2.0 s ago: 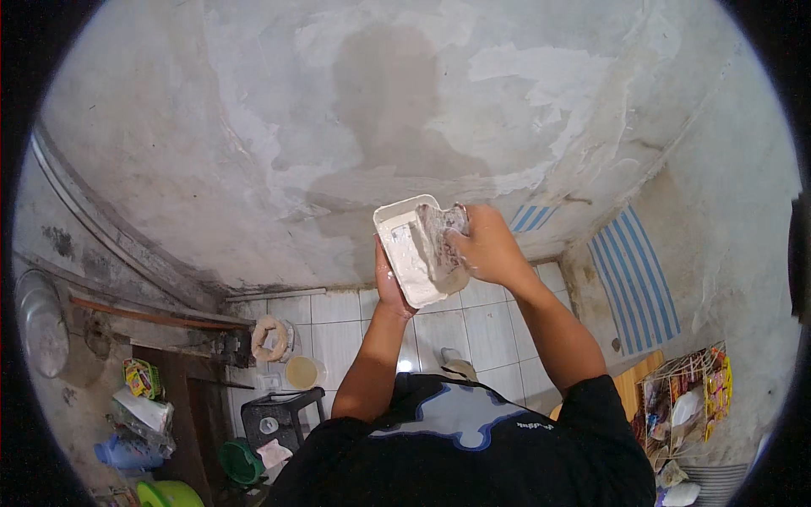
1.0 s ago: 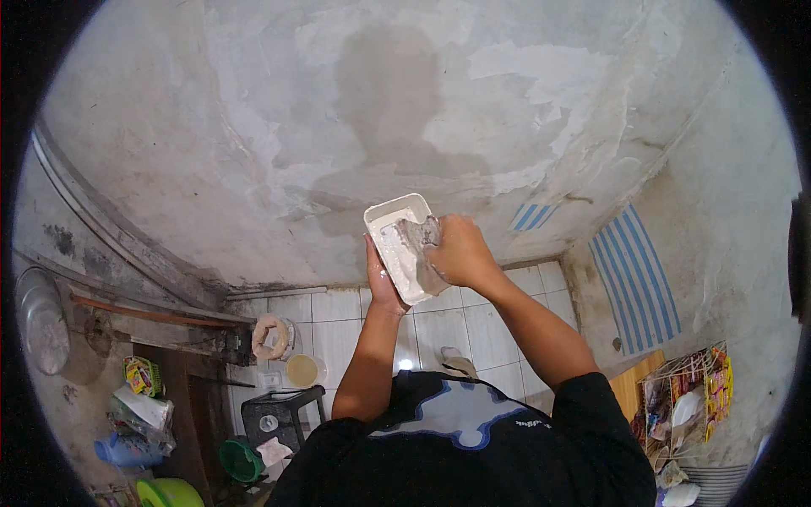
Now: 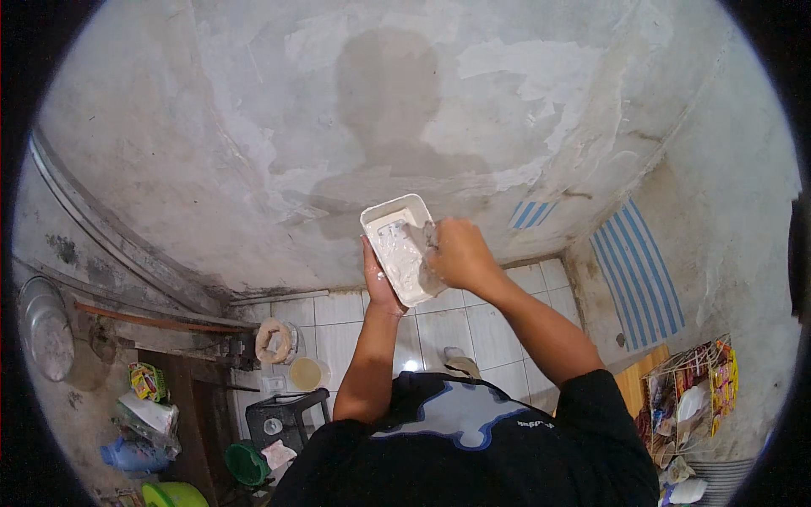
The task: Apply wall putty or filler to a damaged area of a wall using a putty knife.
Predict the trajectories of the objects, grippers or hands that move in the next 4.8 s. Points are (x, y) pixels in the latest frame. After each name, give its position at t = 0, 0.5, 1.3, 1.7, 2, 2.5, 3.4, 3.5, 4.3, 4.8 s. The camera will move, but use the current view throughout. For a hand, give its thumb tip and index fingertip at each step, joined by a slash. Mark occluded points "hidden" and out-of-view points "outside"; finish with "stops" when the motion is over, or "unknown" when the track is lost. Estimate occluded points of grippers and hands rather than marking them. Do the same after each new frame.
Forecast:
rectangular plastic putty tub: (402, 250) (403, 255) (416, 212) (445, 173) (476, 160) (456, 172) (391, 200) (390, 203) (376, 206) (380, 197)
putty-covered red putty knife: (424, 247) (427, 238) (429, 187) (456, 156) (478, 137) (475, 151) (384, 181) (383, 189) (374, 193) (390, 159)
left hand: (364, 237)/(397, 217) (366, 242)/(397, 222) (381, 202)/(410, 180) (410, 163)/(436, 140) (436, 144)/(467, 125) (423, 158)/(449, 138) (355, 191)/(386, 166) (354, 192)/(385, 167) (347, 201)/(376, 179) (342, 192)/(369, 166)
right hand: (436, 248)/(442, 243) (438, 241)/(444, 235) (443, 192)/(444, 184) (467, 156)/(466, 153) (490, 136)/(490, 132) (488, 154)/(485, 152) (403, 180)/(404, 174) (400, 190)/(400, 185) (392, 200)/(393, 196) (404, 164)/(410, 162)

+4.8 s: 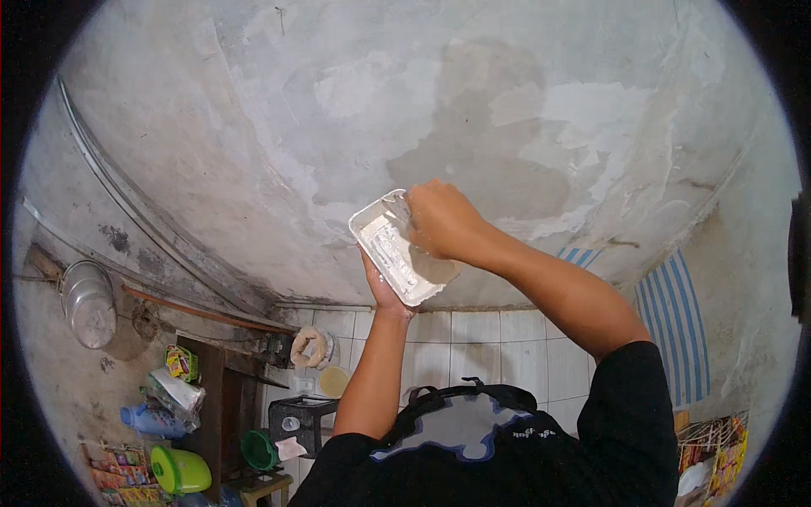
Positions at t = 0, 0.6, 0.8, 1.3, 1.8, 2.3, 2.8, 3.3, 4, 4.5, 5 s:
rectangular plastic putty tub: (399, 248) (411, 255) (413, 258) (419, 256) (428, 261) (412, 247) (410, 249) (414, 246) (434, 250) (430, 243) (428, 251)
putty-covered red putty knife: (404, 218) (427, 243) (407, 250) (427, 223) (403, 229) (418, 221) (432, 238) (432, 224) (434, 209) (463, 230) (473, 254)
left hand: (363, 242)/(393, 217) (372, 246)/(406, 226) (381, 246)/(415, 227) (377, 243)/(417, 221) (386, 237)/(427, 219) (372, 237)/(407, 214) (373, 239)/(406, 216) (377, 238)/(406, 216) (391, 235)/(431, 219) (390, 232)/(422, 213) (393, 240)/(426, 223)
right hand: (418, 225)/(425, 221) (433, 245)/(439, 240) (420, 252)/(427, 245) (438, 229)/(440, 221) (415, 232)/(424, 225) (433, 226)/(439, 220) (440, 240)/(446, 237) (440, 233)/(440, 225) (452, 220)/(441, 214) (474, 244)/(471, 237) (471, 263)/(472, 261)

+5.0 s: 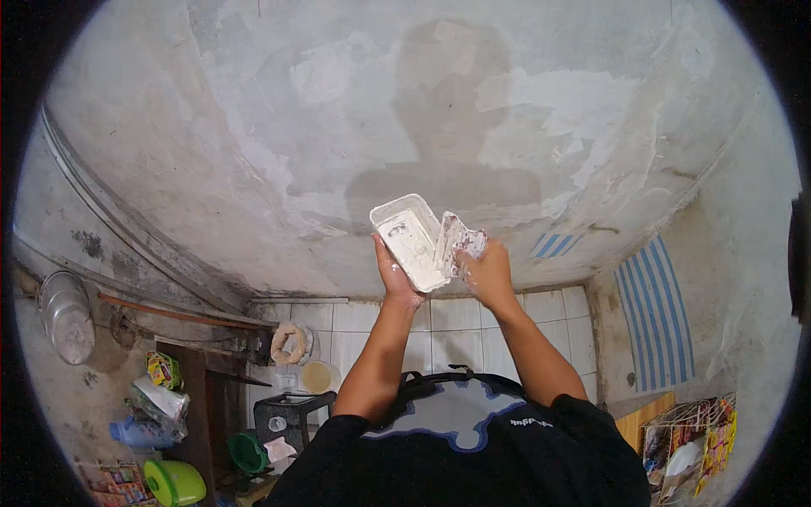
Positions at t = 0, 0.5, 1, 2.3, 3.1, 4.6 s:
rectangular plastic putty tub: (412, 242) (404, 244) (420, 255) (397, 235) (394, 224) (401, 231)
putty-covered red putty knife: (459, 245) (439, 251) (437, 220) (458, 256) (461, 239) (443, 240)
left hand: (375, 233)/(410, 213) (372, 244)/(405, 219) (381, 244)/(414, 220) (358, 234)/(388, 212) (357, 232)/(375, 204) (371, 224)/(401, 207)
right hand: (457, 254)/(458, 252) (438, 260)/(437, 258) (444, 230)/(445, 226) (452, 271)/(448, 261) (468, 245)/(469, 243) (444, 244)/(443, 244)

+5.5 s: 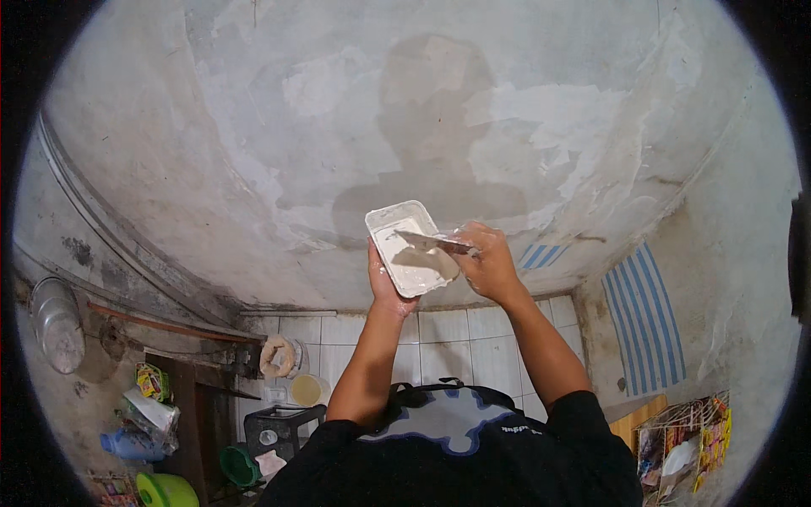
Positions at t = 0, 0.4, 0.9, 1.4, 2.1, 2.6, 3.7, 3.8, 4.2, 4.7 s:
rectangular plastic putty tub: (411, 250) (403, 247) (396, 245) (390, 241) (405, 246) (407, 244) (420, 248) (415, 249) stops
putty-covered red putty knife: (437, 242) (450, 251) (438, 293) (467, 235) (475, 241) (460, 231) (440, 263) (439, 253) (419, 250) (434, 236)
left hand: (372, 238)/(404, 223) (372, 238)/(403, 221) (358, 241)/(384, 223) (349, 237)/(377, 217) (383, 241)/(405, 219) (371, 236)/(404, 216) (381, 233)/(421, 219) (377, 232)/(419, 216) (378, 233)/(417, 215) (372, 237)/(407, 217)
right hand: (452, 250)/(444, 237) (454, 259)/(448, 246) (460, 298)/(447, 287) (476, 252)/(479, 257) (472, 256)/(474, 240) (489, 233)/(487, 222) (450, 261)/(453, 247) (447, 251)/(450, 238) (426, 264)/(430, 248) (450, 242)/(451, 233)

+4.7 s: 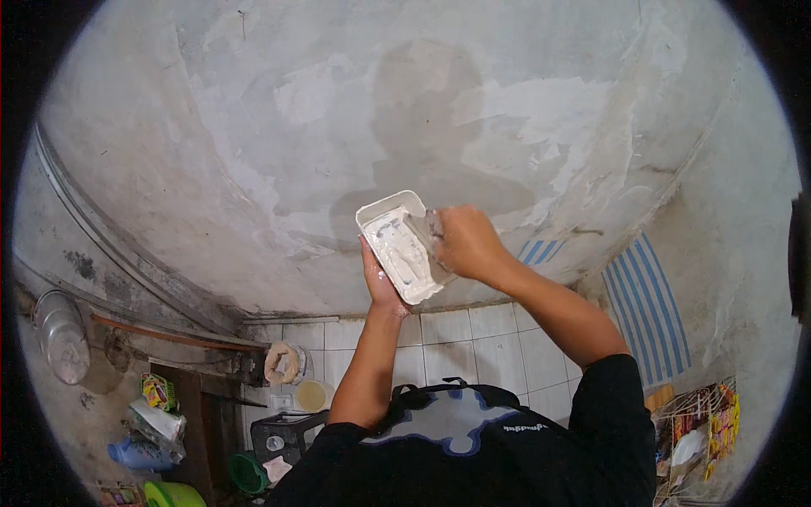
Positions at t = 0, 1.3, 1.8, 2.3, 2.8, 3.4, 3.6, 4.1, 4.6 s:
rectangular plastic putty tub: (402, 247) (406, 245) (409, 242) (397, 246) (364, 261) (321, 293) (303, 292) (310, 269) (300, 180)
putty-covered red putty knife: (426, 233) (423, 235) (418, 237) (411, 236) (383, 250) (323, 248) (321, 246) (348, 223) (332, 74)
left hand: (365, 237)/(399, 216) (371, 230)/(405, 212) (372, 229)/(409, 210) (360, 235)/(395, 214) (325, 257)/(355, 231) (277, 299)/(298, 265) (263, 305)/(283, 269) (270, 282)/(296, 245) (234, 166)/(305, 143)
right hand: (441, 238)/(442, 229) (433, 242)/(439, 230) (425, 247)/(428, 236) (420, 248)/(422, 238) (390, 256)/(390, 242) (335, 258)/(332, 248) (332, 250)/(332, 248) (356, 213)/(353, 211) (342, 77)/(341, 76)

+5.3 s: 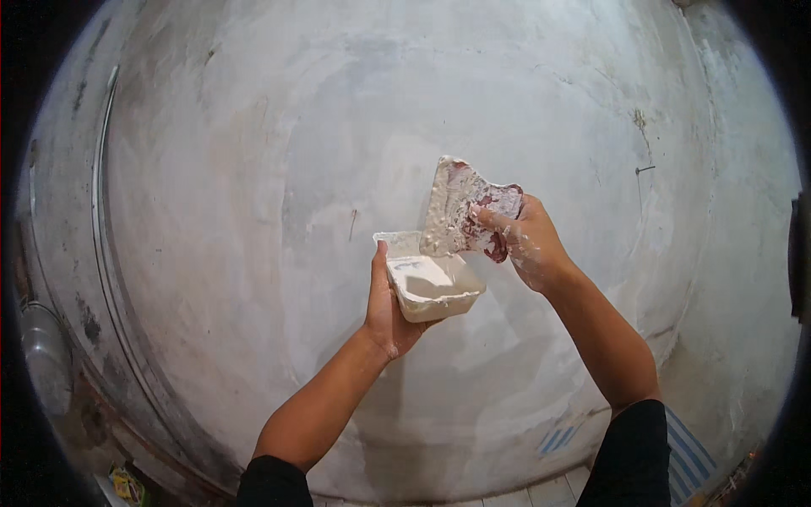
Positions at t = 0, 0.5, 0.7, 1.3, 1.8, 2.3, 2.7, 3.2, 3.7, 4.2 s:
rectangular plastic putty tub: (428, 278) (446, 213) (427, 231) (401, 242) (392, 243) (358, 244) (339, 236) (336, 200) (321, 198) (337, 188)
putty-covered red putty knife: (466, 210) (456, 51) (423, 80) (421, 64) (417, 103) (403, 140) (416, 149) (405, 129) (430, 112) (434, 85)
left hand: (379, 241)/(444, 245) (394, 179)/(452, 189) (378, 199)/(434, 206) (353, 213)/(406, 215) (342, 216)/(395, 218) (308, 220)/(364, 219) (288, 208)/(347, 209) (282, 173)/(343, 175) (268, 167)/(331, 172) (283, 156)/(344, 164)
right hand: (472, 210)/(476, 216) (460, 58)/(458, 60) (424, 92)/(430, 93) (439, 73)/(438, 75) (431, 120)/(426, 121) (420, 149)/(411, 149) (419, 158)/(424, 155) (402, 144)/(406, 142) (429, 127)/(436, 127) (429, 110)/(430, 109)

